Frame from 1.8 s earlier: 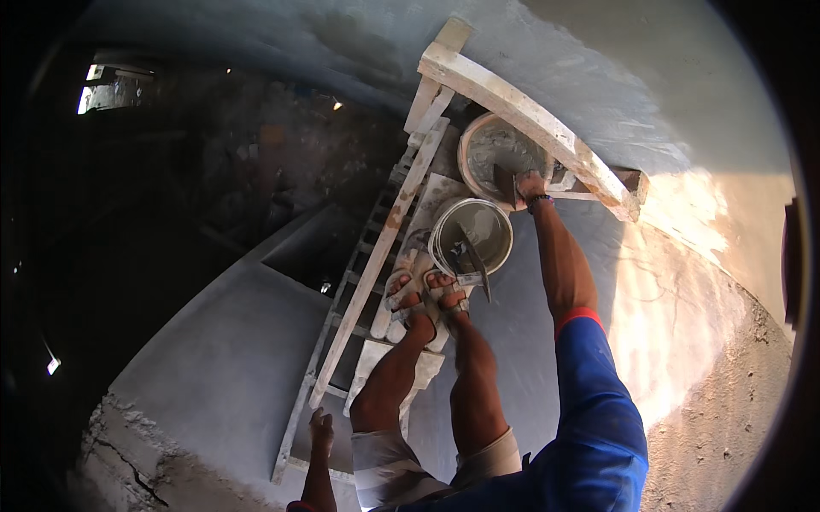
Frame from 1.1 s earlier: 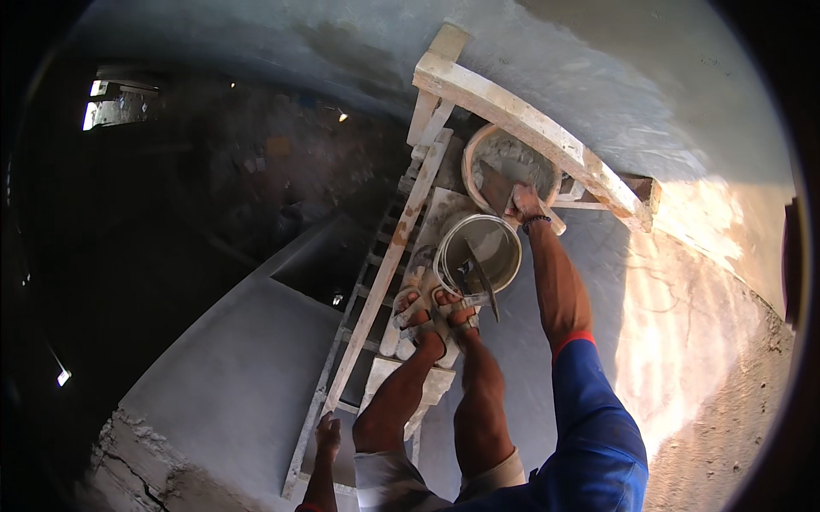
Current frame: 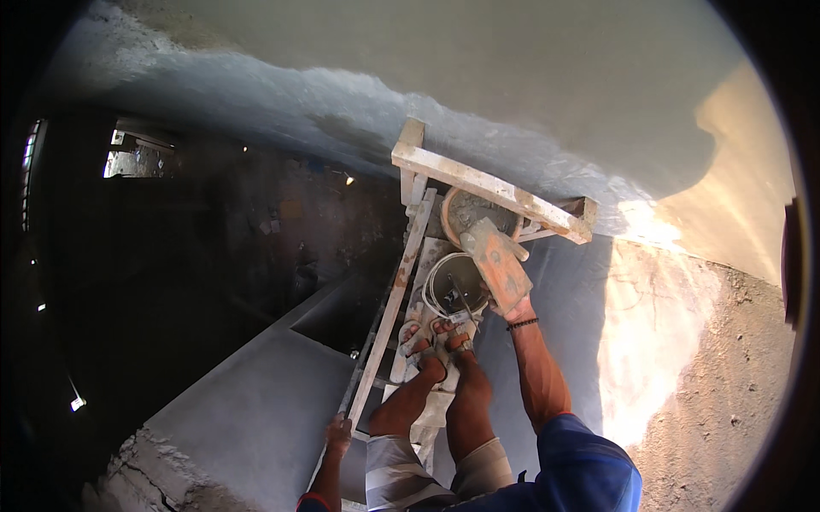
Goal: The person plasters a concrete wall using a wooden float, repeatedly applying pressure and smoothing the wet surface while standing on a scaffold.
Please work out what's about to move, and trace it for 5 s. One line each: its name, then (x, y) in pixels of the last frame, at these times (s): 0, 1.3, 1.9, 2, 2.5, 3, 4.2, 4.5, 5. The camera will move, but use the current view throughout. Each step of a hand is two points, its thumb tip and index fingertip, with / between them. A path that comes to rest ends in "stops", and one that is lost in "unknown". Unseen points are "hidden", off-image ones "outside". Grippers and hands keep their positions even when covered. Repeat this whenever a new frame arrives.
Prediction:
left hand: (349, 420)/(344, 415) (302, 344)/(303, 344) (298, 344)/(297, 340) (299, 346)/(298, 341) (302, 353)/(299, 344) (304, 356)/(299, 344) unknown

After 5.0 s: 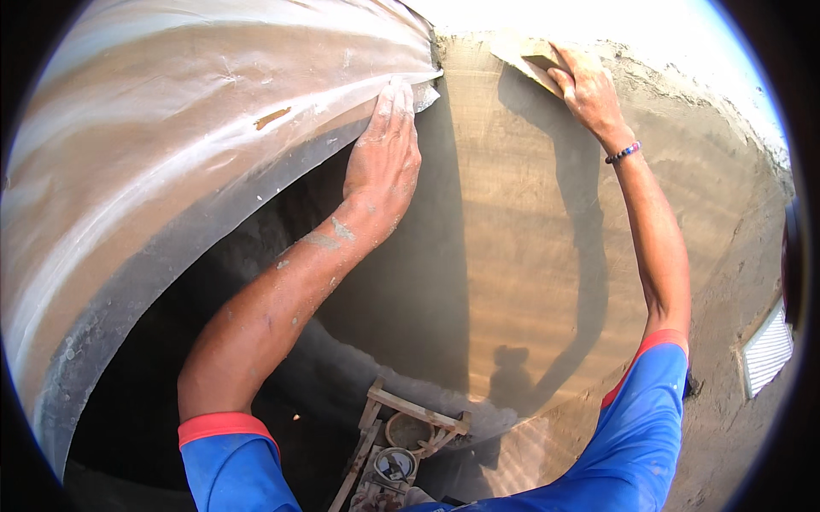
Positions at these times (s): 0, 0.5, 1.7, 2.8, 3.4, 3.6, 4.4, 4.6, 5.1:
wooden plastering float: (536, 63) (489, 151) (528, 66) (477, 184) (501, 182) (609, 93) (492, 113) (484, 212) (447, 184)
left hand: (397, 151)/(405, 106) (389, 148)/(398, 105) (394, 149)/(403, 107) (389, 147)/(394, 108) (399, 145)/(406, 104) (391, 146)/(398, 104) (399, 354)/(409, 316) (355, 394)/(356, 361) (348, 417)/(343, 397)
right hand: (552, 68)/(548, 39) (512, 158)/(497, 133) (546, 73)/(549, 46) (508, 178)/(496, 151) (519, 193)/(515, 163) (613, 116)/(625, 92) (508, 138)/(511, 107) (501, 225)/(487, 202) (464, 198)/(445, 177)

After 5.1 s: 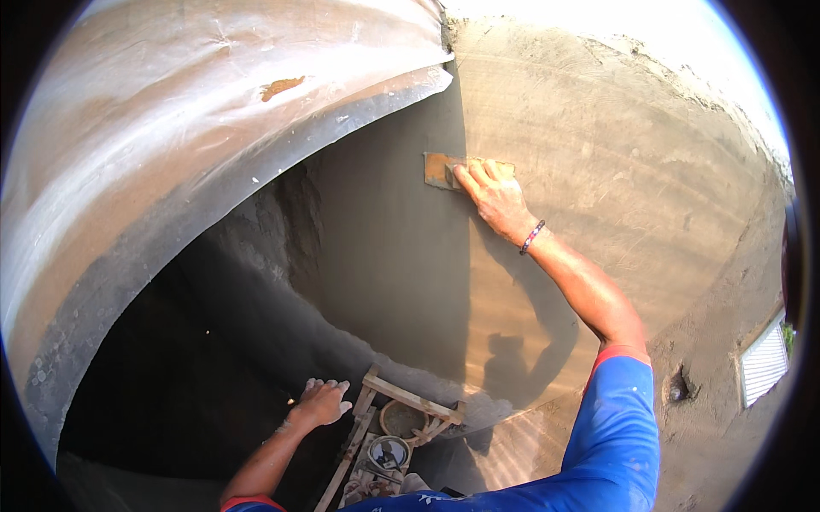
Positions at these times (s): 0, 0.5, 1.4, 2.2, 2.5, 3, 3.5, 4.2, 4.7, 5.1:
wooden plastering float: (461, 173) (560, 93) (545, 84) (481, 71) (568, 119) (646, 87) (624, 80) (711, 153) (731, 154) (752, 187)
left hand: (349, 406)/(344, 385) (317, 452)/(308, 438) (301, 438)/(293, 426) (331, 430)/(325, 417) (323, 466)/(316, 454) (318, 437)/(310, 423) (400, 338)/(403, 305) (563, 205)/(564, 158) (566, 202)/(558, 157) (559, 202)/(556, 157)
right hand: (478, 188)/(460, 166) (572, 120)/(580, 93) (558, 110)/(565, 79) (501, 94)/(496, 62) (586, 139)/(585, 109) (637, 109)/(652, 90) (620, 98)/(641, 80) (700, 158)/(722, 147) (730, 157)/(750, 161) (749, 184)/(766, 194)

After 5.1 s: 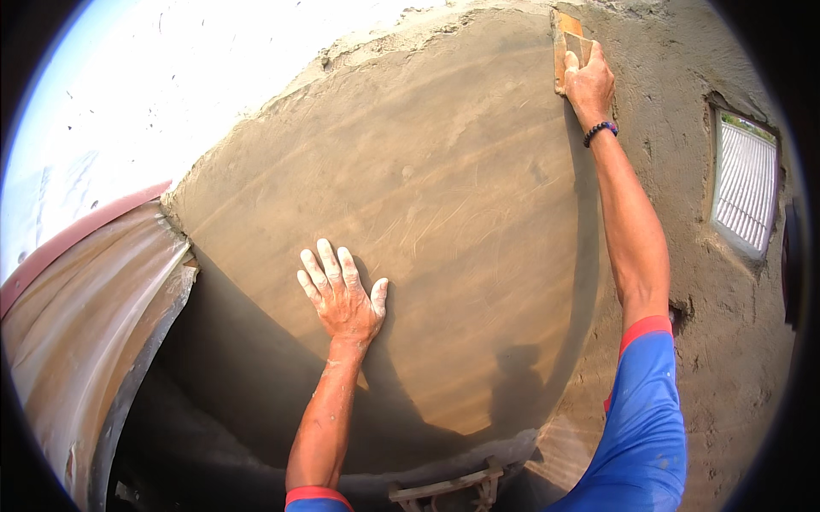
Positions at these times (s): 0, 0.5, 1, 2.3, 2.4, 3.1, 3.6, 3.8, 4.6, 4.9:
wooden plastering float: (573, 54) (550, 67) (435, 146) (476, 122) (477, 144) (463, 188) (528, 103) (473, 169) (558, 116) (552, 71)
right hand: (568, 55)/(593, 43) (547, 70)/(569, 51) (454, 171)/(463, 130) (485, 138)/(468, 100) (488, 144)/(467, 107) (479, 211)/(449, 187) (530, 103)/(514, 67) (485, 184)/(461, 154) (549, 115)/(543, 89) (549, 63)/(540, 38)

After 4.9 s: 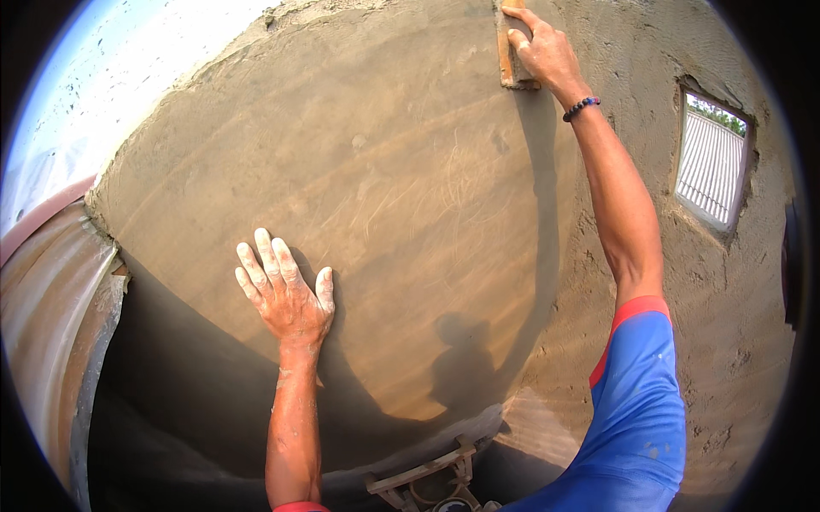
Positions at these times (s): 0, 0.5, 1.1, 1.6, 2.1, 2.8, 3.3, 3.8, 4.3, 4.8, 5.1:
wooden plastering float: (516, 45) (518, 45) (461, 155) (401, 114) (365, 115) (191, 263) (337, 112) (431, 198) (503, 191) (516, 167) (475, 246)
left hand: (325, 266)/(276, 235) (316, 266)/(270, 237) (327, 267)/(279, 235) (339, 259)/(291, 225) (345, 262)/(290, 226) (374, 494)/(338, 496) outside outside/(314, 506) (310, 359)/(265, 319) (370, 275)/(344, 233) (370, 269)/(340, 230)
right hand: (514, 37)/(506, 12) (513, 27)/(524, 4) (465, 160)/(460, 121) (404, 128)/(382, 85) (361, 117)/(346, 78) (201, 279)/(174, 252) (338, 114)/(334, 69) (440, 211)/(444, 178) (496, 208)/(510, 181) (517, 175)/(532, 156) (474, 261)/(490, 234)

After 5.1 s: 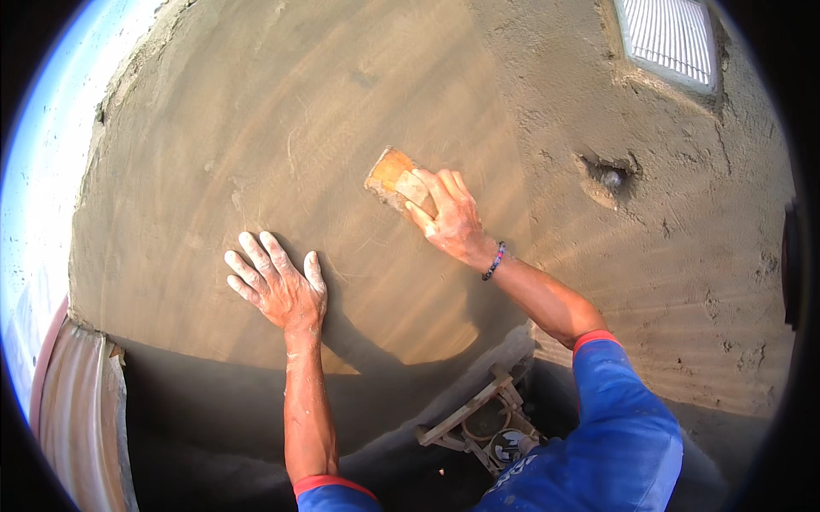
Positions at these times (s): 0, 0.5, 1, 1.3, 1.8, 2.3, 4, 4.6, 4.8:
wooden plastering float: (406, 188) (489, 159) (416, 81) (463, 250) (414, 305) hidden (440, 391) (463, 412) (485, 418)
right hand: (413, 204)/(418, 168) (484, 165)/(506, 142) (406, 71)/(420, 45) (459, 261)/(462, 235) (424, 315)/(423, 294) (383, 60)/(404, 45) (447, 396)/(438, 370) (474, 415)/(460, 394) (490, 420)/(478, 400)

